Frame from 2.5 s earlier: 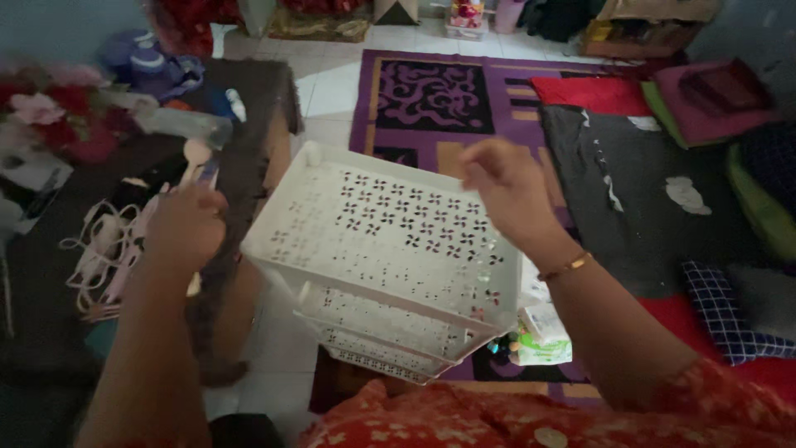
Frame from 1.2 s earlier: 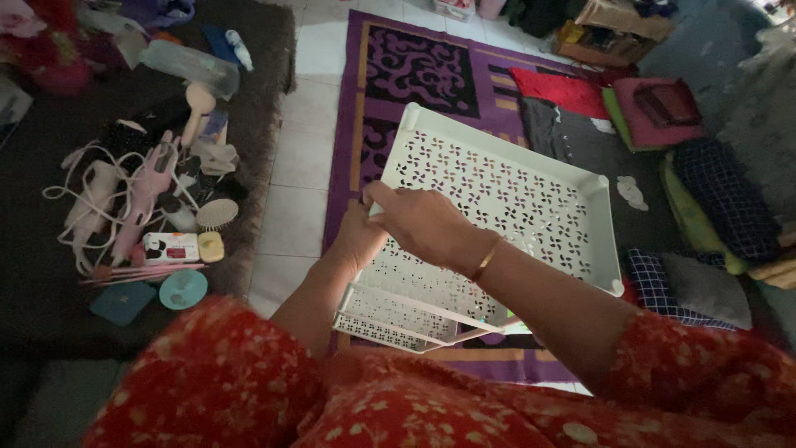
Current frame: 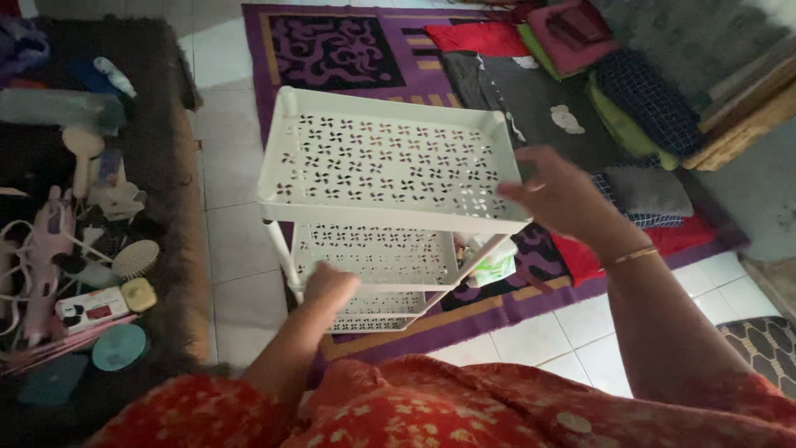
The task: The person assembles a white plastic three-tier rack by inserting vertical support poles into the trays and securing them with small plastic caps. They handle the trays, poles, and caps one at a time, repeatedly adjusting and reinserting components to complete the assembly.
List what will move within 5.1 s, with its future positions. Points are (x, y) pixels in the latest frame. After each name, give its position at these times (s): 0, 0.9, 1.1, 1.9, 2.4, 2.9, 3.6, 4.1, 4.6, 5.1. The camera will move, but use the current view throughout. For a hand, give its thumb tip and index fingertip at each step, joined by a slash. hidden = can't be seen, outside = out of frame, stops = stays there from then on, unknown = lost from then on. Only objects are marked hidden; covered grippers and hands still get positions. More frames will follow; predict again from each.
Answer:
white perforated plastic tray: (392, 159) (383, 150) (383, 155) (380, 150) (387, 168) (399, 165) (402, 187) (391, 187) (409, 190) (407, 187)
white plastic tiered rack: (371, 261) (397, 250) (398, 256) (397, 246) (418, 275) (406, 257) (449, 272) (457, 273) (417, 269) (402, 267)
left hand: (363, 282)/(333, 269) (521, 227)/(513, 230) (519, 221)/(512, 227) (447, 249)/(444, 241) (430, 258)/(433, 263) (456, 112)/(438, 120) (527, 127)/(511, 122) (542, 124)/(524, 122) (336, 71)/(306, 71) (327, 107)/(310, 104)
right hand: (503, 192)/(520, 163) (494, 231)/(512, 217) (497, 233)/(517, 213) (531, 138)/(523, 134) (488, 131)/(481, 134) (513, 117)/(493, 127) (498, 153)/(490, 151) (505, 164)/(497, 161) (536, 103)/(529, 104) (410, 104)/(412, 100)

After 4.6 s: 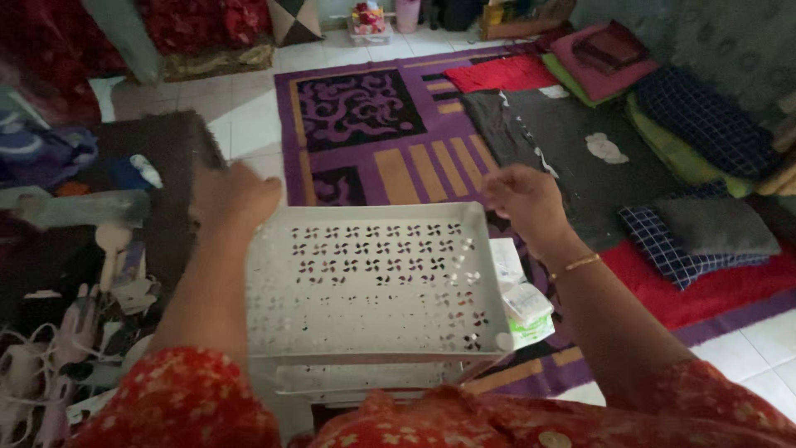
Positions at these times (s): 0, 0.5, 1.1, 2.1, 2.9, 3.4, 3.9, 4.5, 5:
white perforated plastic tray: (367, 284) (367, 281) (358, 287) (371, 309) (456, 305) (544, 294) (663, 371) (610, 340) (573, 352)
white plastic tiered rack: (367, 377) (354, 371) (332, 373) hidden (308, 334) (339, 308) stops
left hand: (277, 185)/(253, 186) (279, 214)/(272, 206) (244, 213)/(269, 210) (276, 227)/(289, 226) (275, 260)/(259, 257) (345, 225)/(329, 200) (563, 341)/(554, 303) (530, 300)/(530, 288) (480, 306)/(471, 298)
right hand: (487, 188)/(482, 187) (347, 209)/(354, 200) (231, 211)/(253, 214) (224, 226)/(248, 228) (283, 222)/(306, 225) (378, 175)/(396, 176) (537, 241)/(543, 252) (714, 314)/(746, 278) (710, 397)/(709, 393)

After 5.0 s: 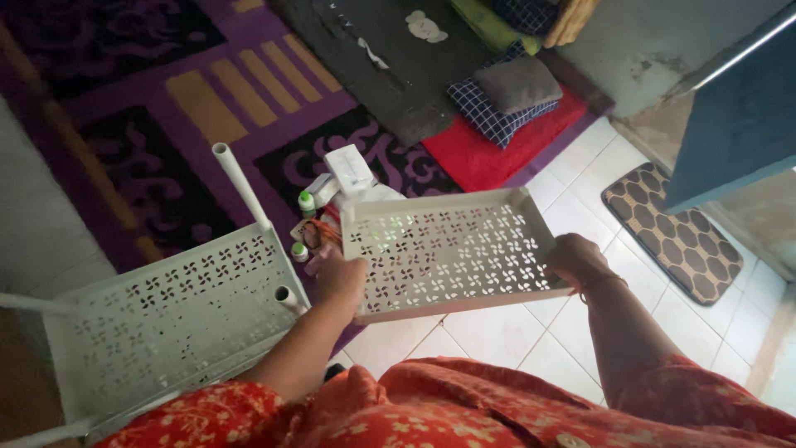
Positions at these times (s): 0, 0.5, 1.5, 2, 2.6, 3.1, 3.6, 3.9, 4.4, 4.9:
white perforated plastic tray: (448, 253) (446, 217) (375, 255) (386, 292) stops
white plastic tiered rack: (174, 326) (174, 326) (174, 326) (174, 326) (174, 326) (205, 321) (222, 310) stops
white plastic support pole: (291, 301) (291, 301) (291, 301) (291, 301) (291, 301) (328, 275) (368, 281) (367, 282) (352, 256) (223, 317)
left hand: (358, 261)/(346, 253) (382, 284)/(373, 282) (377, 291)/(372, 296) (383, 302)/(377, 301) (350, 342)/(339, 348) (276, 355)/(249, 334) (285, 352)/(265, 325) (296, 363)/(281, 335) (285, 357)/(269, 325) (283, 339)/(238, 322)
right hand: (550, 267)/(548, 262) (502, 243)/(500, 242) (407, 245)/(414, 244) (392, 241)/(391, 244) (374, 284)/(373, 283) (341, 344)/(340, 337) (354, 324)/(353, 317) (353, 316)/(353, 310) (332, 296)/(336, 286) (289, 285)/(272, 279)

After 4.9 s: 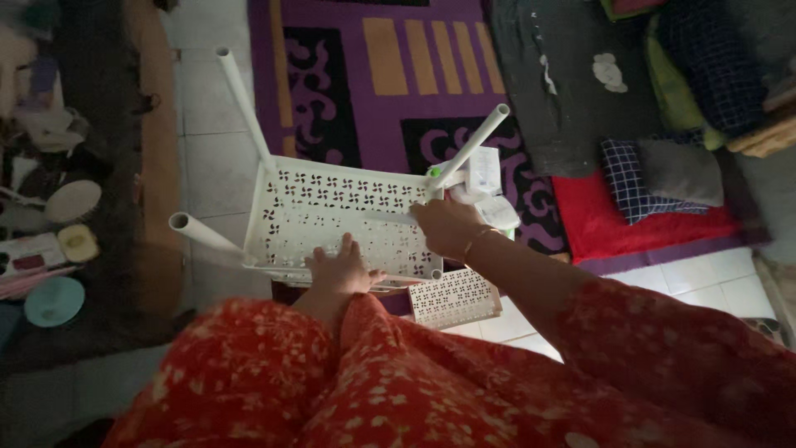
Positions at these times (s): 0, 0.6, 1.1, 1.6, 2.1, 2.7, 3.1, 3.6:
white plastic tiered rack: (346, 224) (345, 223) (349, 224) (346, 221) (344, 223) (347, 226) (349, 226) (366, 226)
white plastic support pole: (404, 219) (357, 227) stops
white plastic support pole: (470, 147) (476, 142) (479, 142) (478, 141) (480, 149) (486, 124) (373, 216) (379, 235)
left hand: (384, 273)/(353, 240) (385, 274)/(352, 242) (386, 277)/(354, 241) (387, 279)/(353, 244) (388, 283)/(356, 240) (391, 286)/(358, 249) (391, 286)/(359, 251) (314, 271)/(306, 279)
right hand: (430, 230)/(416, 219) (433, 193)/(424, 189) (451, 191)/(452, 185) (452, 191)/(452, 187) (454, 190)/(451, 187) (456, 184)/(441, 185) (404, 211)/(373, 200) (327, 234)/(302, 209)

